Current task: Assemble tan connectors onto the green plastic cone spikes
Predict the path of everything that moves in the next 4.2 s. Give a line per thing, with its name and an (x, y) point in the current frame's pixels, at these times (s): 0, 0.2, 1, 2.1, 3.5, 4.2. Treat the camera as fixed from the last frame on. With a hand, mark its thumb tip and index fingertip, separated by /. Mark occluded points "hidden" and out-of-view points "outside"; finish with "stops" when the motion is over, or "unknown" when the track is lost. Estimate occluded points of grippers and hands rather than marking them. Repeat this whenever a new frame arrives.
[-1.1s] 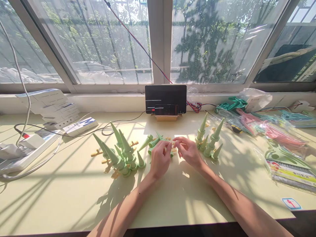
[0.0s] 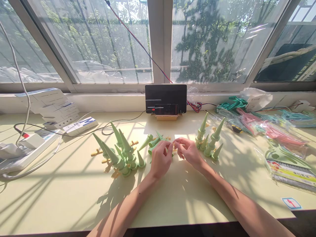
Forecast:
small tan connector: (173, 143) (173, 143) (174, 143) (180, 142) (176, 150) (175, 148)
left hand: (173, 145)/(173, 150) (173, 145)/(173, 150) (174, 146)/(175, 148) (167, 145)/(169, 145) (174, 152)/(171, 148) (173, 151)/(170, 145)
right hand: (174, 142)/(173, 146) (174, 142)/(173, 146) (175, 141)/(175, 146) (181, 136)/(180, 138) (178, 143)/(178, 145) (178, 139)/(178, 145)

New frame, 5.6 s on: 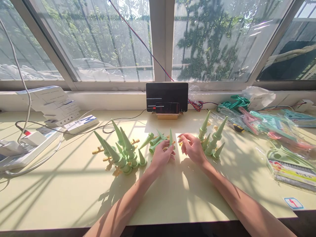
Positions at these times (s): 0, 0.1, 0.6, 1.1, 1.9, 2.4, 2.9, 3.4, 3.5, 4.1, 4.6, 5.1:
right hand: (182, 135)/(178, 139) (182, 135)/(178, 139) (182, 135)/(178, 139) (182, 135)/(178, 139) (180, 137)/(178, 139) (177, 140)/(177, 140) (176, 141)/(176, 141) stops

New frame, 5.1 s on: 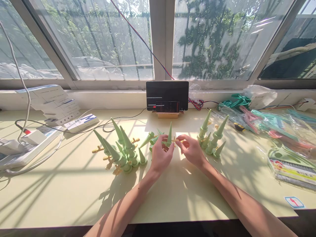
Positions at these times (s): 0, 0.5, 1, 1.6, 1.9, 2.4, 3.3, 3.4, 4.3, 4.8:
right hand: (175, 141)/(176, 142) (176, 140)/(177, 145) (176, 140)/(178, 147) (175, 142)/(175, 143) (175, 141)/(176, 146) (175, 141)/(177, 149) (175, 142)/(174, 139) (175, 142)/(174, 139) (175, 142)/(175, 139) (176, 141)/(176, 145)

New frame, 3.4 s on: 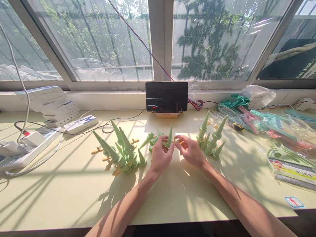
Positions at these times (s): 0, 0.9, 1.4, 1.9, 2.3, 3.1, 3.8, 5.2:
right hand: (174, 142)/(173, 140) (175, 143)/(174, 139) (175, 142)/(175, 146) (176, 140)/(179, 151) (176, 141)/(176, 145) (176, 141)/(178, 149) (175, 141)/(176, 145) (177, 140)/(181, 149)

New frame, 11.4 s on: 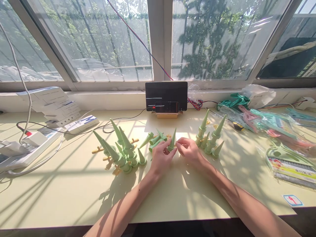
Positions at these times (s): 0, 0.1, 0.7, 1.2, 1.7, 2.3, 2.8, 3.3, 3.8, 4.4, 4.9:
green plastic cone spike: (172, 142) (173, 142) (172, 142) (172, 141) (173, 139) (173, 139) (173, 139) (178, 146) (182, 140) (176, 139) (141, 114)
small tan connector: (176, 145) (176, 146) (175, 146) (175, 145) hidden hidden (177, 144) hidden hidden hidden (148, 121)
left hand: (177, 148)/(175, 139) (176, 148)/(175, 138) (176, 148)/(176, 138) (175, 147)/(175, 139) (176, 147)/(177, 144) (177, 147)/(178, 151) (180, 145)/(181, 142) (180, 152)/(182, 143) (179, 156)/(182, 159) (184, 167)/(185, 173) (183, 166)/(183, 172)
right hand: (176, 143)/(178, 149) (175, 143)/(178, 148) (175, 144)/(178, 149) (175, 143)/(178, 149) (173, 145)/(176, 149) (173, 146)/(179, 150) (181, 135)/(179, 140) (177, 138)/(180, 144) (186, 135)/(186, 138) (180, 138)/(177, 138) (141, 103)/(138, 99)

